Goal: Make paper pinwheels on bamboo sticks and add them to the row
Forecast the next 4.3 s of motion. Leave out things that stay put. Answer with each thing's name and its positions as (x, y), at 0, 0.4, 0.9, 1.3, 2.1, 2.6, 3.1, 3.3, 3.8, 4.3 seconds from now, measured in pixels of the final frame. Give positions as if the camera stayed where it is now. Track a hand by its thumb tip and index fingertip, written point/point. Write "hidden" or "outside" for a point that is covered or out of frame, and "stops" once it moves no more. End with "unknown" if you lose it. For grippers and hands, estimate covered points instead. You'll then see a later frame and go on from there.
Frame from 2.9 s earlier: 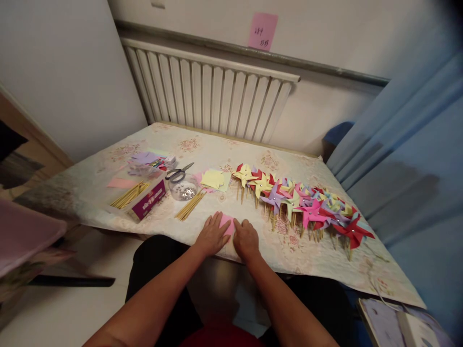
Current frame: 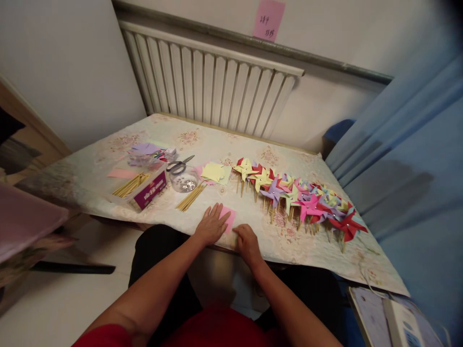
left hand: (226, 224)/(230, 212) (227, 224)/(230, 213) (225, 223)/(224, 206) (204, 225)/(206, 213) (210, 236)/(210, 222) (209, 232)/(211, 218) (210, 234)/(212, 221) (208, 231)/(209, 223) (202, 209)/(201, 214) (203, 209)/(201, 213)
right hand: (240, 235)/(231, 232) (228, 228)/(228, 229) (227, 229)/(224, 215) (228, 230)/(223, 218) (227, 231)/(223, 219) (227, 230)/(223, 219) (228, 230)/(223, 219) (229, 230)/(223, 219) (236, 227)/(230, 222) (236, 227)/(229, 225)

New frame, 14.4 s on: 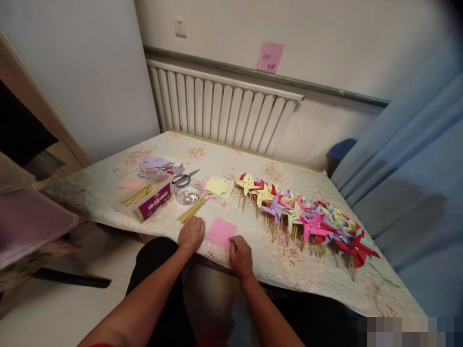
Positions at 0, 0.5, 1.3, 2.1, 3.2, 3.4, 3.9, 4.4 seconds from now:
left hand: (203, 222)/(201, 227) (203, 222)/(202, 227) (203, 222)/(202, 227) (203, 222)/(202, 226) (203, 223)/(202, 227) (203, 223)/(201, 227) (204, 223)/(202, 227) (209, 225)/(213, 220)
right hand: (234, 243)/(228, 241) (235, 244)/(228, 241) (228, 247)/(226, 234) (221, 257)/(221, 240) (234, 258)/(231, 244) (231, 247)/(230, 234) (227, 245)/(229, 230) (227, 242)/(230, 229)

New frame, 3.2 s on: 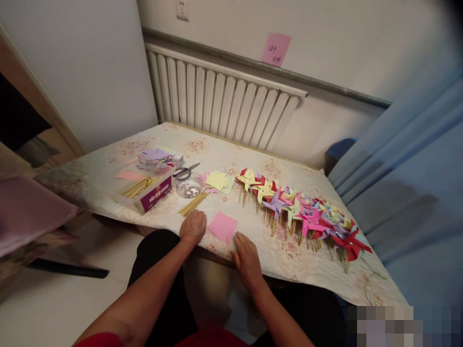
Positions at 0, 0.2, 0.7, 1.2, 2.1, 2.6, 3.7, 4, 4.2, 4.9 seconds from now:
left hand: (205, 216)/(203, 220) (205, 216)/(203, 220) (205, 216)/(203, 221) (211, 219)/(215, 214) (225, 230)/(227, 218) (225, 228)/(225, 215) (226, 228)/(223, 213) (211, 219)/(211, 213) (210, 222)/(210, 216) (208, 226)/(212, 218)
right hand: (235, 251)/(233, 237) (232, 241)/(231, 227) (228, 238)/(230, 224) stops

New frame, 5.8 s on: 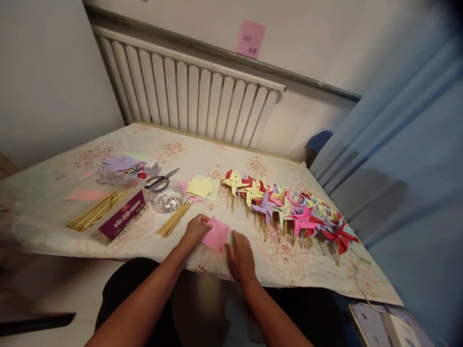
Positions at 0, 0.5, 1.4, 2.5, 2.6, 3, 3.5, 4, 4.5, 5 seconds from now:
pink paper square with diagonal cuts: (215, 234) (214, 219) (223, 221) (227, 224) stops
left hand: (210, 226)/(208, 224) (212, 216)/(213, 212) (219, 217)/(219, 214) (220, 222)/(219, 218) (219, 221)/(216, 216) (219, 229)/(224, 224) (222, 228)/(222, 229) stops
right hand: (229, 244)/(231, 231) (234, 235)/(236, 228) (228, 223)/(229, 219) (227, 224)/(229, 221) (228, 223)/(229, 220) (229, 222)/(231, 218) (228, 224)/(229, 220) (228, 224)/(228, 221) (228, 225)/(228, 222) (228, 226)/(227, 224)

